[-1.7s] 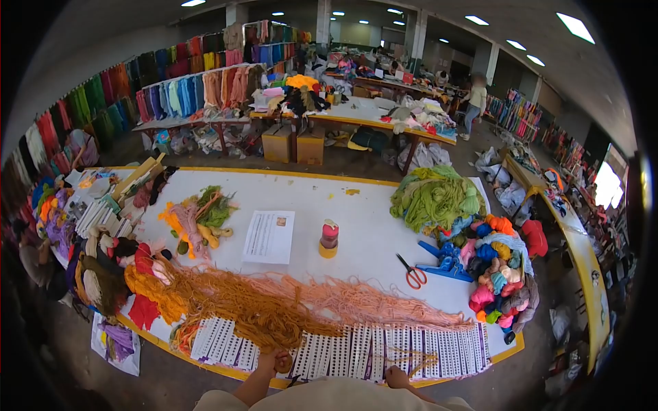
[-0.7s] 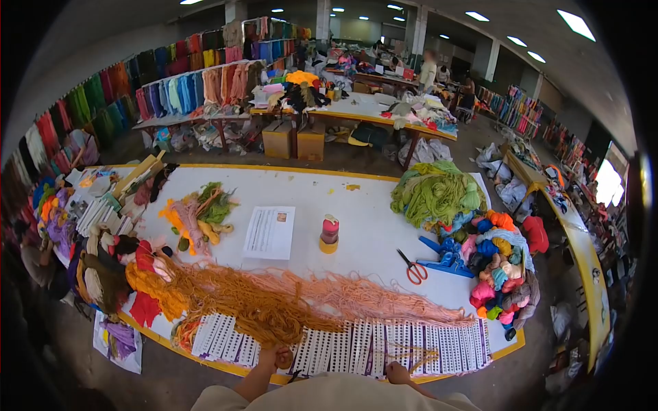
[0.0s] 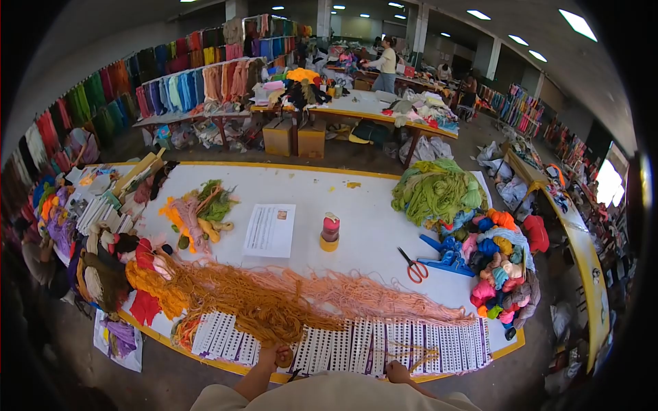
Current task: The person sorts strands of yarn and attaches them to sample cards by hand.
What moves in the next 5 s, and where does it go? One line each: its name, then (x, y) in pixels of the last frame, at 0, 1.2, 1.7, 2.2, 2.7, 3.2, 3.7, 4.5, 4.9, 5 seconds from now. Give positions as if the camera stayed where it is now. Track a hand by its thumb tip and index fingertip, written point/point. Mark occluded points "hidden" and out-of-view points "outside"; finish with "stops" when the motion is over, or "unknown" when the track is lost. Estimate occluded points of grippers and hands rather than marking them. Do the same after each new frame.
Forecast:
mustard yarn bundle: (272, 326) (272, 325) (273, 326) (273, 325) (273, 326) (273, 325) (281, 319) (307, 327) stops
mustard yarn strand: (419, 354) (419, 355) (419, 355) (420, 355) (420, 355) (421, 355) (418, 346) (409, 340) stops
left hand: (278, 343)/(281, 344) (278, 343)/(282, 344) (279, 344)/(282, 344) (279, 343)/(281, 344) (278, 343)/(281, 344) (279, 342)/(282, 344) (282, 331)/(287, 333) (352, 329)/(351, 333) (357, 328)/(356, 333) (352, 331)/(350, 335)
right hand: (387, 365)/(389, 368) (387, 366)/(389, 368) (387, 366)/(389, 368) (387, 365)/(388, 368) (387, 366)/(390, 368) (387, 365)/(390, 368) (390, 347)/(390, 350) (363, 327)/(363, 326) stops

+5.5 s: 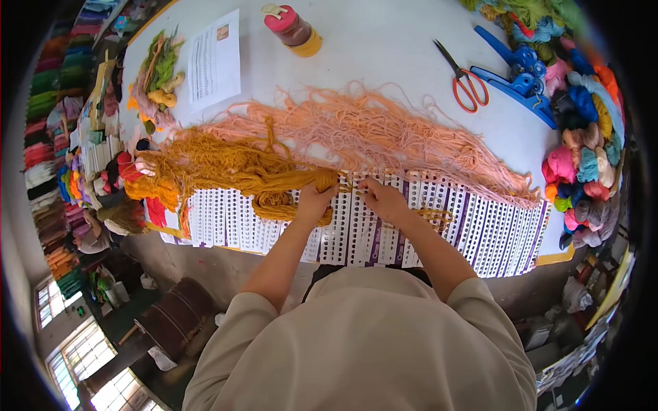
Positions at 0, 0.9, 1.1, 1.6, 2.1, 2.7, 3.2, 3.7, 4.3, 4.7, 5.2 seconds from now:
mustard yarn bundle: (286, 193) (262, 188) (264, 184) (258, 188) (242, 191) (220, 236) (233, 290) (322, 332) (342, 294) (265, 206) (282, 181)
mustard yarn strand: (424, 214) (302, 188) (305, 183) (308, 187) (284, 180) hidden hidden hidden hidden hidden hidden
mustard yarn strand: hidden hidden hidden hidden hidden hidden hidden hidden hidden (418, 227) (452, 209)
left hand: (337, 187)/(337, 189) (247, 181)/(254, 190) (249, 170)/(257, 180) (257, 179)/(267, 189) (201, 178)/(210, 178) (230, 243)/(265, 222) (270, 310)/(292, 303) (377, 343)/(394, 323) (386, 305)/(400, 285) (176, 218)/(176, 222) (351, 181)/(354, 184)
right hand: (363, 197)/(365, 189) (356, 201)/(364, 190) (357, 201)/(364, 188) (357, 200)/(365, 187) (356, 199)/(365, 187) (304, 249)/(306, 237) (293, 325)/(289, 316) (398, 345)/(387, 332) (420, 298)/(412, 291) (540, 211)/(539, 215) (403, 189)/(404, 186)

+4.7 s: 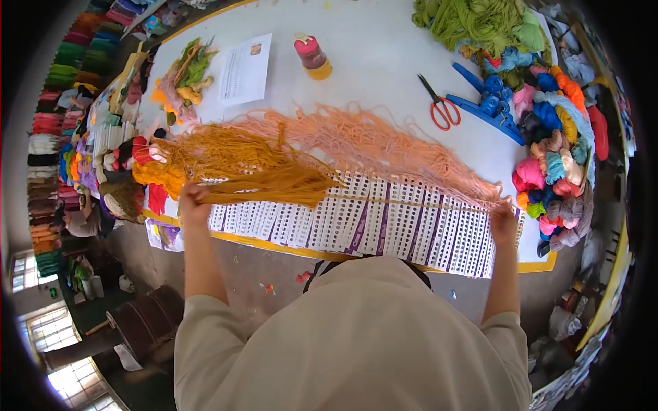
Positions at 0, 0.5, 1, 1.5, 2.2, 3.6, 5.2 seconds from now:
mustard yarn bundle: (269, 188) (286, 171) (292, 171) (292, 165) (288, 159) (288, 164) (291, 167)
mustard yarn strand: (396, 201) (427, 200) (418, 193) (414, 189) (337, 175) hidden hidden
left hand: (190, 182)/(190, 186) (343, 176)/(345, 180) (355, 182)/(356, 185) (344, 174)/(347, 176) (297, 158)/(298, 165) (316, 161)/(343, 163) (291, 158)/(297, 160)
right hand: (510, 208)/(509, 210) (385, 184)/(386, 183) (364, 180)/(365, 172) (363, 184)/(364, 173) (361, 177)/(363, 176) (340, 175)/(340, 175) (464, 185)/(462, 181)

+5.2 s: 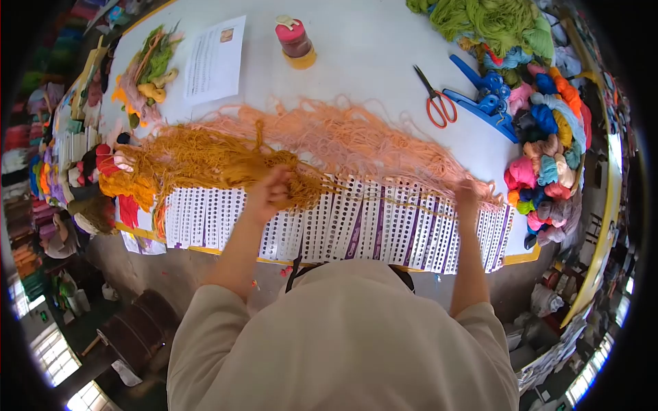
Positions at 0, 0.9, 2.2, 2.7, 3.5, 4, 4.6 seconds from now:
mustard yarn bundle: (278, 178) (290, 179) (285, 171) (277, 176) (264, 170) (287, 165) (298, 166)
mustard yarn strand: (396, 200) (416, 205) (334, 187) (299, 174) hidden hidden hidden
left hand: (276, 168)/(283, 170) (348, 197)/(350, 198) (307, 179)/(307, 189) (237, 147)/(246, 157) (210, 135)/(215, 133) (298, 153)/(326, 150) (336, 166)/(346, 165)
right hand: (462, 190)/(460, 185) (355, 194)/(359, 193) (353, 206)/(357, 188) (352, 207)/(355, 185) (352, 206)/(356, 188) (347, 182)/(349, 176) (351, 178)/(349, 179)

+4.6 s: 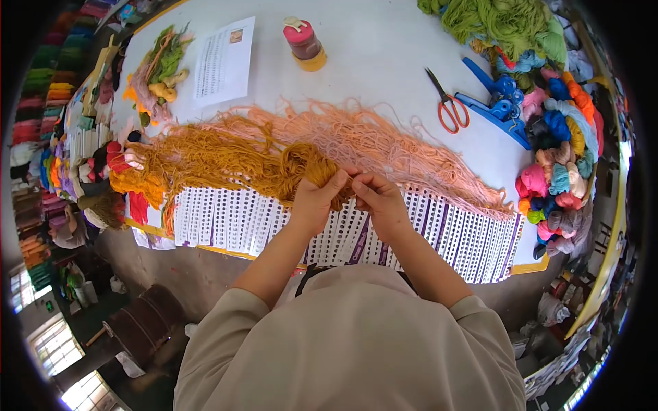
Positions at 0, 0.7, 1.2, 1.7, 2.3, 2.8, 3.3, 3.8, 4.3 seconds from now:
mustard yarn bundle: (303, 172) (283, 173) (295, 174) (302, 173) (312, 175) (290, 172) (313, 195) (350, 238) (328, 264)
mustard yarn strand: hidden hidden (450, 213) (440, 209) (439, 210) (325, 172) hidden hidden hidden
left hand: (341, 173)/(352, 172) (221, 159)/(224, 160) (356, 184)/(356, 189) (369, 195)/(366, 197) (371, 198)/(376, 197) (258, 135)/(263, 143) (331, 190)/(361, 186) (384, 240)/(400, 239) (367, 271)/(394, 256)
right hand: (356, 185)/(354, 186) (486, 208)/(483, 207) (400, 192)/(399, 188) (379, 192)/(379, 189) (374, 197)/(376, 192) (370, 205)/(376, 199) (376, 212)/(376, 205) (412, 250)/(406, 248) (407, 276)/(404, 277)

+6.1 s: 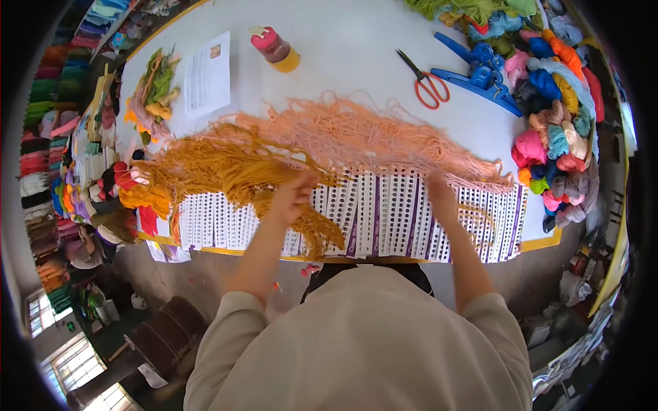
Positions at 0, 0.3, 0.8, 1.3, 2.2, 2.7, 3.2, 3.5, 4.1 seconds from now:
mustard yarn bundle: (280, 195) (282, 191) (287, 186) (289, 185) (275, 195) (257, 221) (243, 247) (243, 253) (248, 251)
mustard yarn strand: (476, 211) (447, 190) (449, 202) (444, 202) (309, 173) hidden hidden hidden hidden
left hand: (303, 176)/(311, 175) (352, 186)/(350, 192) (342, 183)/(343, 187) (347, 184)/(354, 182) (242, 159)/(254, 163) (278, 214)/(309, 200) (274, 246)/(298, 237) (276, 254)/(301, 245) (280, 250)/(301, 244)
right hand: (435, 184)/(432, 186) (361, 185)/(363, 183) (361, 185)/(365, 183) (361, 186)/(365, 184) (353, 192)/(363, 188) (311, 231)/(312, 225) (309, 254)/(306, 252) (318, 255)/(312, 256) (307, 256)/(308, 248)

